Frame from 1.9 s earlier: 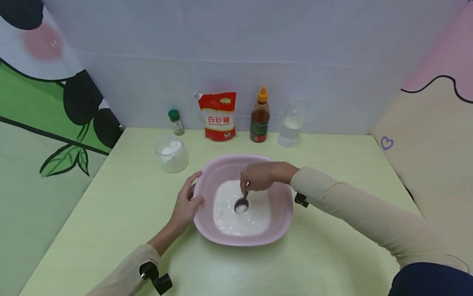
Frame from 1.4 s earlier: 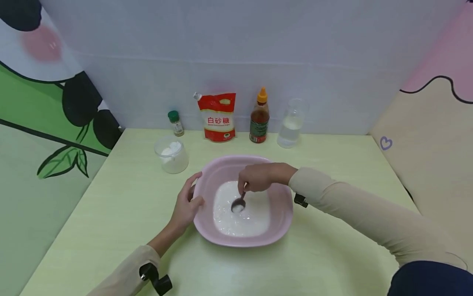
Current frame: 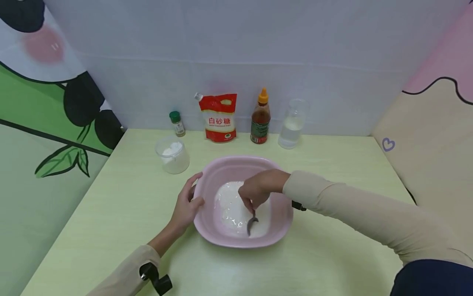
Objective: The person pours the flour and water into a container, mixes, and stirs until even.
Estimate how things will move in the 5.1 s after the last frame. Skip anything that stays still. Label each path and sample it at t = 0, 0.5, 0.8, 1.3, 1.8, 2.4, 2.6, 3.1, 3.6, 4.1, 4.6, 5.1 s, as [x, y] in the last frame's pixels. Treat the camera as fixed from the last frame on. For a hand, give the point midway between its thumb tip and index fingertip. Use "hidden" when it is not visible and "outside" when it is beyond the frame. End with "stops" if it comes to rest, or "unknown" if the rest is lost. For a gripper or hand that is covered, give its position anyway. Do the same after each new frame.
metal spoon: [252, 222] [242, 220] [225, 195] [263, 215] [228, 193] [241, 216] [224, 211] [237, 184] [230, 213] [236, 184] [231, 217] [249, 184]
right hand: [247, 209] [238, 206] [228, 188] [253, 202] [231, 186] [237, 202] [223, 202] [234, 179] [225, 204] [233, 180] [226, 203] [243, 177]

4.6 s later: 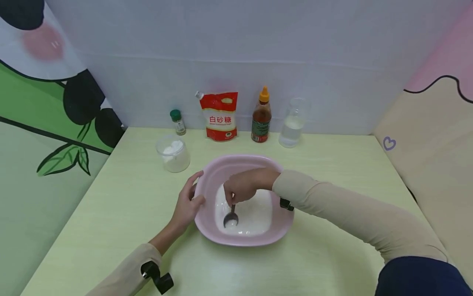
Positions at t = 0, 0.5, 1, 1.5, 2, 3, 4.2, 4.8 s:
metal spoon: [232, 215] [250, 183] [230, 200] [237, 193] [227, 193] [235, 184] [248, 192] [248, 183]
right hand: [227, 202] [244, 176] [230, 191] [234, 187] [228, 188] [236, 178] [243, 185] [248, 176]

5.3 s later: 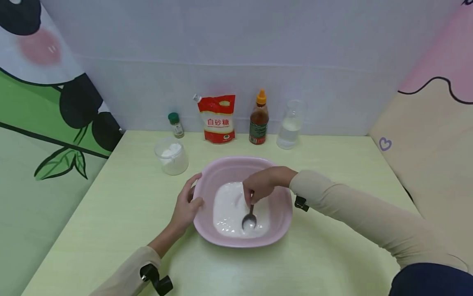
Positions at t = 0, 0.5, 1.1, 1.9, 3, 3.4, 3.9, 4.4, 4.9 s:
metal spoon: [251, 216] [251, 180] [230, 218] [229, 198] [251, 196] [229, 201] [259, 189] [227, 219] [239, 180]
right hand: [246, 201] [252, 173] [229, 206] [230, 193] [248, 189] [230, 194] [254, 182] [227, 207] [238, 176]

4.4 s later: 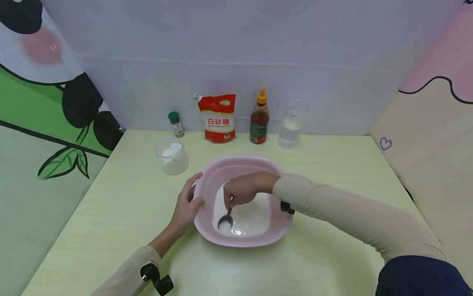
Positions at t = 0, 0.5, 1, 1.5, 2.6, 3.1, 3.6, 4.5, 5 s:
metal spoon: [227, 218] [239, 180] [256, 208] [226, 187] [258, 208] [229, 193] [238, 182] [251, 221] [238, 183]
right hand: [226, 206] [238, 175] [248, 195] [226, 181] [251, 194] [231, 182] [236, 172] [244, 206] [238, 178]

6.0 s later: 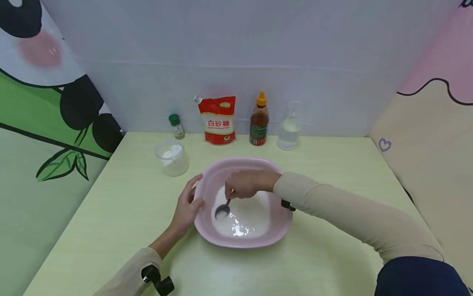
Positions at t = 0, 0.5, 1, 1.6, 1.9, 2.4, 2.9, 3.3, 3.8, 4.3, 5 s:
metal spoon: [224, 209] [255, 183] [239, 222] [242, 182] [240, 183] [222, 213] [267, 209] [234, 218] [253, 185] [232, 202] [229, 197]
right hand: [228, 199] [255, 176] [238, 210] [244, 179] [244, 180] [226, 200] [255, 195] [237, 203] [251, 176] [234, 191] [231, 187]

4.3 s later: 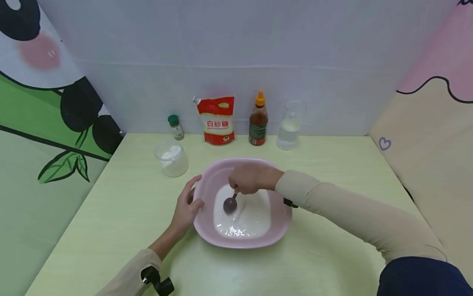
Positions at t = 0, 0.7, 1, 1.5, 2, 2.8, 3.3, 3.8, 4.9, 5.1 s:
metal spoon: [231, 202] [228, 197] [232, 197] [227, 189] [232, 211] [231, 217] [244, 185] [226, 200] [242, 184] [258, 187]
right hand: [233, 192] [230, 188] [232, 189] [229, 182] [233, 195] [230, 200] [241, 176] [228, 192] [241, 176] [249, 176]

